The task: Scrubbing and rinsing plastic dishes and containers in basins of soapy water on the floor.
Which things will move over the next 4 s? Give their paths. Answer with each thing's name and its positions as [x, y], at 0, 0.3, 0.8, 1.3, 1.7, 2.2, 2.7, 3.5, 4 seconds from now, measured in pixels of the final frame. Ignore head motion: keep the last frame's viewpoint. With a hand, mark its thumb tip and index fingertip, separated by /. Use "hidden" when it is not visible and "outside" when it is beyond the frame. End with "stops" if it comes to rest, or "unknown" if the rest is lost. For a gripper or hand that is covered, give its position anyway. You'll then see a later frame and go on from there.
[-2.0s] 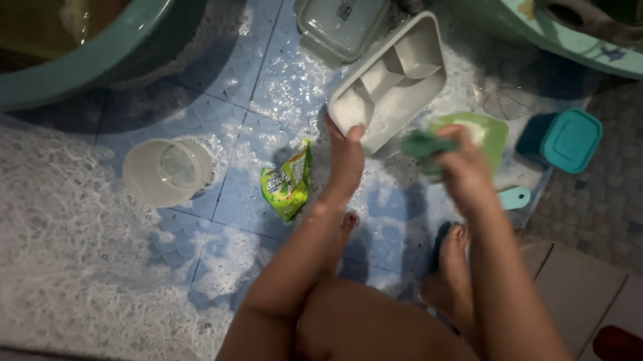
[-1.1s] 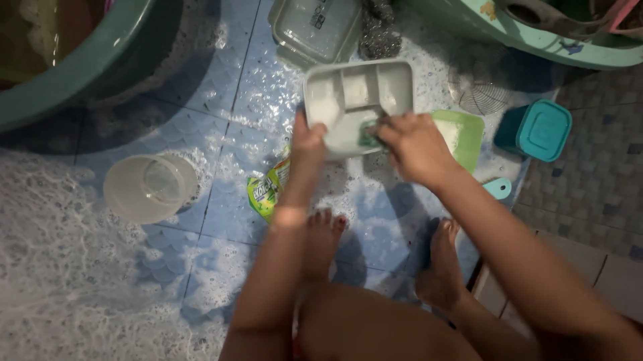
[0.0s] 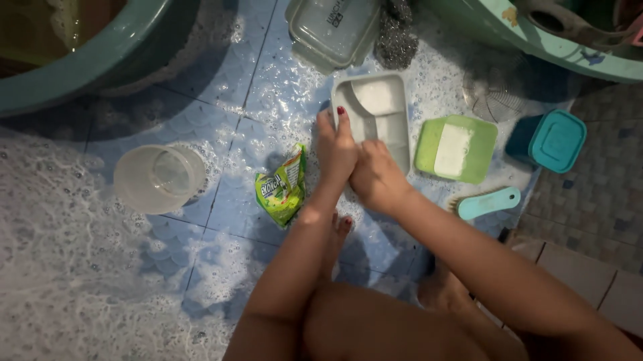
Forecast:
gray divided lunch box: [373, 120] [364, 112] [363, 118] [348, 115] [362, 125] [378, 106] [385, 139] [389, 135] [384, 125]
dishcloth with green scouring pad: hidden hidden [354, 165] [374, 140] [366, 165] [357, 140] [372, 95] [368, 104] [371, 92]
left hand: [343, 109]/[336, 108] [337, 112]/[327, 103] [342, 133]/[338, 118] [339, 147]/[320, 127] [331, 130]/[327, 120] [332, 109]/[359, 111] [350, 136]/[377, 122] [373, 141]/[344, 93] [359, 138]/[336, 87]
right hand: [361, 176]/[356, 164] [359, 172]/[356, 157] [356, 175]/[359, 160] [374, 155]/[379, 128] [364, 183]/[366, 159] [342, 147]/[340, 134] [419, 43]/[366, 79] [375, 104]/[367, 95] [380, 95]/[383, 85]

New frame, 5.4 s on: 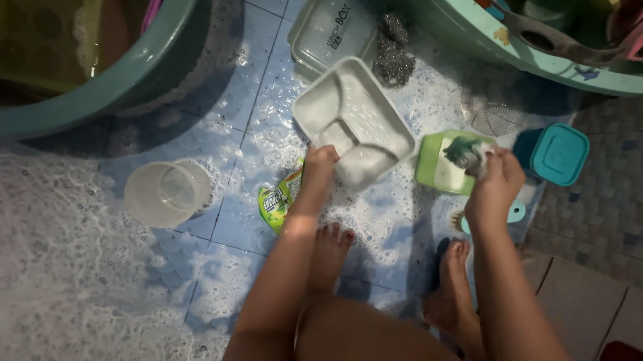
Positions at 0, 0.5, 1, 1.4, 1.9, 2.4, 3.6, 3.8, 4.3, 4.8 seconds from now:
gray divided lunch box: [354, 122] [373, 133] [381, 150] [418, 149] [400, 170] [396, 131] [372, 128] [386, 131] [356, 101] [368, 112]
dishcloth with green scouring pad: [468, 155] [359, 161] [365, 164] [399, 129] [387, 152] [393, 153] [457, 163] [367, 151] [366, 155] [366, 173]
left hand: [334, 148]/[334, 136] [323, 139]/[353, 133] [347, 157]/[367, 151] [379, 183]/[375, 146] [346, 163]/[366, 136] [356, 163]/[363, 133] [346, 159]/[345, 140] [355, 151]/[368, 149] [340, 144]/[350, 146] [353, 160]/[351, 155]
right hand: [485, 154]/[482, 146] [365, 159]/[369, 139] [374, 175]/[366, 155] [398, 144]/[398, 132] [406, 167]/[391, 159] [387, 137]/[387, 136] [470, 152]/[459, 144] [379, 187]/[376, 149] [378, 198]/[368, 163] [371, 187]/[365, 168]

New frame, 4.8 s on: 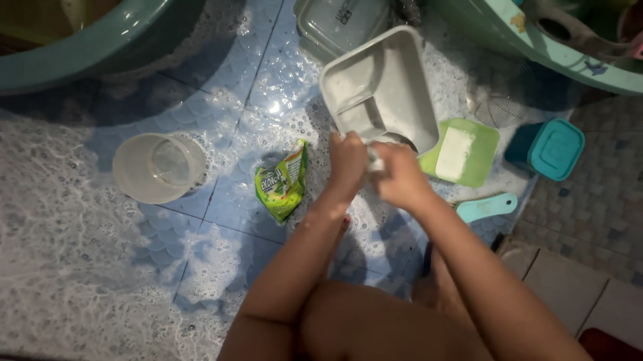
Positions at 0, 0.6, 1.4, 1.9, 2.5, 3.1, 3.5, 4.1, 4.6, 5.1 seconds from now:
gray divided lunch box: [380, 94] [368, 86] [368, 90] [387, 123] [388, 124] outside outside outside outside [558, 57]
dishcloth with green scouring pad: [376, 156] [383, 135] [376, 135] [355, 157] [459, 145] [483, 145] [500, 144] [501, 165] [541, 137] [606, 134]
left hand: [360, 144]/[357, 138] [361, 135]/[352, 119] [353, 134]/[353, 123] [351, 128]/[363, 120] [316, 83]/[337, 86] outside outside unknown
right hand: [379, 171]/[375, 151] [388, 137]/[393, 130] [372, 169]/[363, 147] [357, 187]/[358, 170] [478, 136]/[484, 134] unknown

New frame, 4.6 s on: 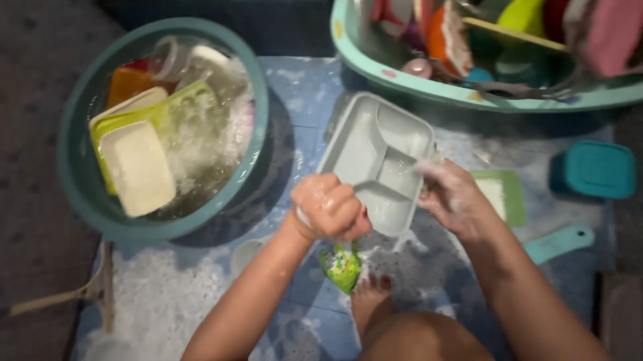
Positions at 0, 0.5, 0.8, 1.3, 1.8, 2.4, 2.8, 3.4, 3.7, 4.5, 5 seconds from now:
gray divided lunch box: [378, 163] [425, 129] [427, 163] [351, 144] [336, 157] [360, 167] [426, 164] [450, 172] [430, 181] [425, 183] [425, 185]
dishcloth with green scouring pad: [430, 175] [471, 159] [470, 174] [470, 189] [442, 197] [455, 157] [466, 162] [472, 183] [473, 172] [443, 181] [442, 192]
left hand: [358, 204]/[341, 214] [376, 177]/[378, 175] [378, 180]/[354, 147] [330, 210]/[337, 201] [322, 213]/[325, 196] [345, 197]/[334, 187] [409, 186]/[376, 167] [388, 156]/[446, 156] [375, 182]/[426, 165] [372, 182]/[416, 166] [367, 179]/[414, 164]
right hand: [431, 155]/[411, 153] [453, 161]/[476, 140] [437, 138]/[417, 132] [477, 175]/[475, 179] [459, 179]/[442, 177] [486, 133]/[484, 133] [474, 191]/[463, 181] [469, 181]/[461, 143] [486, 190]/[475, 153] [452, 196]/[454, 180] [441, 195]/[445, 183]

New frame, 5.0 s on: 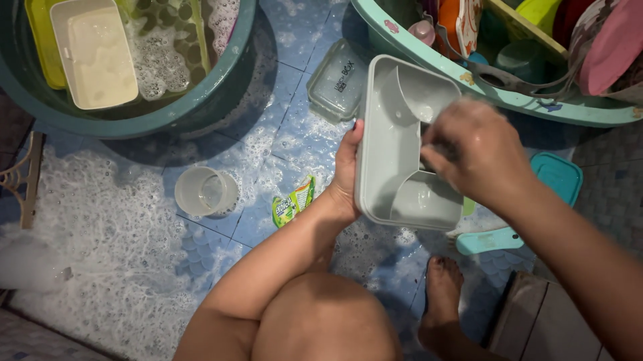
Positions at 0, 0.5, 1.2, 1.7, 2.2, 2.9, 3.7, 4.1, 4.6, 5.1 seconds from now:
gray divided lunch box: [412, 142] [409, 138] [400, 100] [376, 85] [378, 91] [382, 121] [368, 114] [391, 108] [319, 74] [355, 94]
dishcloth with green scouring pad: [427, 150] [425, 146] [417, 130] [398, 126] [528, 103] [382, 125] [396, 176] [390, 177] [384, 178] [449, 147]
left hand: [357, 120]/[407, 119] [367, 124]/[410, 130] [353, 113]/[397, 112] [363, 123]/[342, 95] [368, 125]/[345, 97] [368, 145]/[346, 130] [337, 127]/[331, 106] [356, 140]/[349, 114] [309, 122]/[287, 96] [329, 103]/[324, 99]
right hand: [425, 154]/[434, 141] [415, 146]/[428, 126] [417, 107]/[438, 106] [439, 125]/[427, 121] [497, 122]/[498, 111] [376, 152]/[376, 139] [408, 179]/[400, 162] [368, 165]/[366, 155] [390, 170]/[388, 150] [456, 119]/[444, 119]

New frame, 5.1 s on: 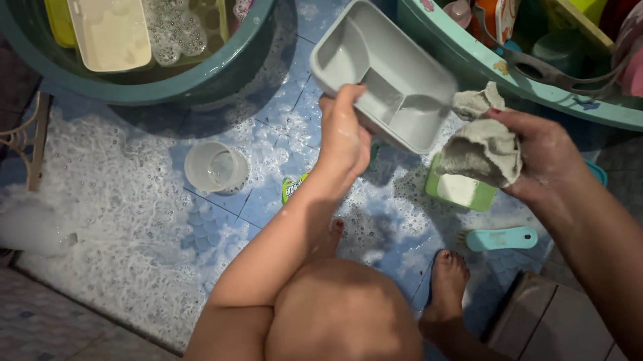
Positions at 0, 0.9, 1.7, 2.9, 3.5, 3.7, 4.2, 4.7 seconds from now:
gray divided lunch box: [385, 77] [450, 69] [467, 119] [441, 104] [441, 113] [428, 114] [435, 138] [408, 139]
dishcloth with green scouring pad: [482, 142] [441, 129] [449, 177] [465, 157] [442, 135] [445, 139] [415, 130] [517, 121]
left hand: [356, 86]/[349, 81] [392, 108]/[379, 88] [433, 124]/[411, 88] [377, 114]/[373, 99] [388, 124]/[389, 103] [379, 120]/[378, 97] [395, 118]/[389, 110] [346, 98]/[378, 101]
right hand: [494, 112]/[479, 111] [456, 82]/[434, 85] [456, 107]/[425, 124] [475, 111]/[458, 115] [434, 152]/[451, 143] [436, 157]/[449, 150] [419, 149]/[430, 131] [529, 93]/[516, 98]

